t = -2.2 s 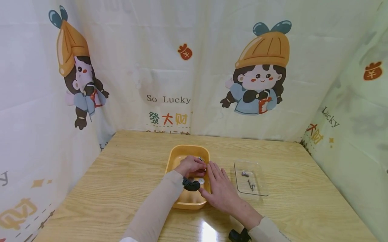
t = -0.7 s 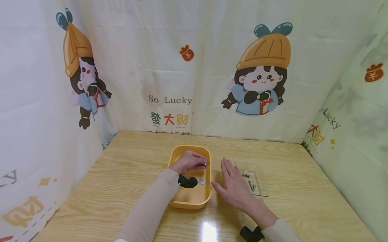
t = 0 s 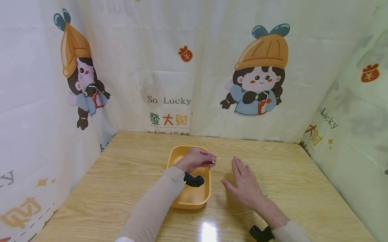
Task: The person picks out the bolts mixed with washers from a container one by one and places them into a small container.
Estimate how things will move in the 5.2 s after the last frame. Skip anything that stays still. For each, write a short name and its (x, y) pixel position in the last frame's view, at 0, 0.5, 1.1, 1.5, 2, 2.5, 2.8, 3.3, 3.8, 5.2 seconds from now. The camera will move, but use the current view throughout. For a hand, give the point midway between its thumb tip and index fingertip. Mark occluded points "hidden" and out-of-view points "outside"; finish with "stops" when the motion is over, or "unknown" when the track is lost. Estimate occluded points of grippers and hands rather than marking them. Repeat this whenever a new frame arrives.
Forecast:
silver metal bolt: (213, 163) (222, 164) (231, 168) (236, 172) (239, 173) (245, 174) stops
left hand: (216, 159) (226, 161) (235, 166) (241, 169) (244, 170) (246, 172) (245, 170) (240, 167) (230, 163) (203, 155)
right hand: (228, 171) (240, 171) (249, 175) stops

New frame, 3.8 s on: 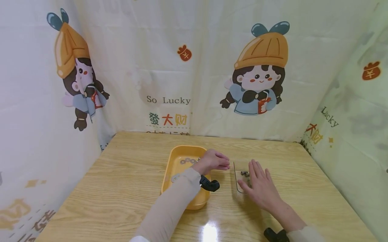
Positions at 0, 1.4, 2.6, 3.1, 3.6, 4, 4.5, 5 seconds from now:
left hand: (230, 163) (203, 154) (198, 160) (201, 163) (201, 164) (204, 167) stops
right hand: (245, 172) (214, 169) (202, 173) (202, 173) unknown

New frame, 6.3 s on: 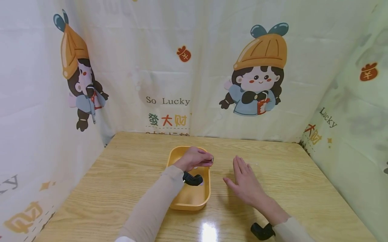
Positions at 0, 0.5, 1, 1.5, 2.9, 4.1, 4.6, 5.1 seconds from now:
silver metal bolt: (212, 161) (222, 161) (235, 167) (242, 173) (248, 175) hidden hidden (249, 184)
left hand: (213, 158) (225, 159) (238, 165) (246, 171) (248, 173) (220, 157) (207, 156) (198, 158)
right hand: (230, 170) (247, 173) (255, 176) (255, 178) (254, 179) (229, 169) (217, 168) (206, 172)

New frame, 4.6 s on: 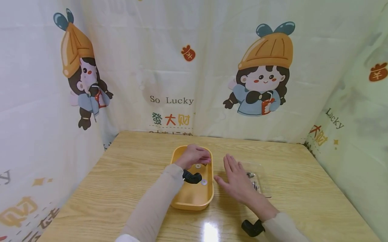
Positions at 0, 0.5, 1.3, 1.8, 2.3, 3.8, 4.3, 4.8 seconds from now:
silver metal bolt: (204, 164) (204, 164) (204, 164) (205, 164) (206, 166) (205, 166) (208, 163) (215, 160)
left hand: (210, 156) (202, 157) (200, 161) (204, 161) (206, 163) (206, 163) (210, 160) (216, 158)
right hand: (220, 168) (209, 172) (206, 173) (206, 174) unknown

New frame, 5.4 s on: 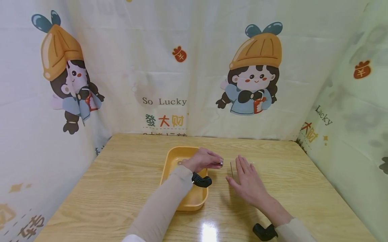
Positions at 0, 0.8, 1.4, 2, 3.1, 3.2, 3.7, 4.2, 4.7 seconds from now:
silver metal bolt: (221, 163) (236, 169) (241, 173) (237, 174) stops
left hand: (223, 161) (240, 166) (245, 170) (241, 169) (217, 156) (214, 155) (201, 155) (196, 157) (192, 160)
right hand: (233, 169) (248, 174) (249, 178) (249, 178) (225, 168) (222, 168) (212, 167) (202, 170) (200, 173)

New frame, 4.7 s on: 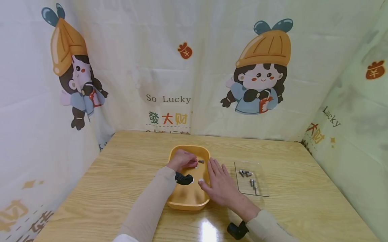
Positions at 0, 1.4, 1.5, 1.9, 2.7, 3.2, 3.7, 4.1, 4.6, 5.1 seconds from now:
silver metal bolt: (201, 162) (205, 162) (205, 162) (205, 161) (204, 162) (205, 163) (205, 163) (205, 160) (219, 158) (237, 166)
left hand: (196, 159) (204, 162) (205, 162) (204, 161) (201, 159) (205, 161) (205, 162) (206, 158) (220, 156) (240, 163)

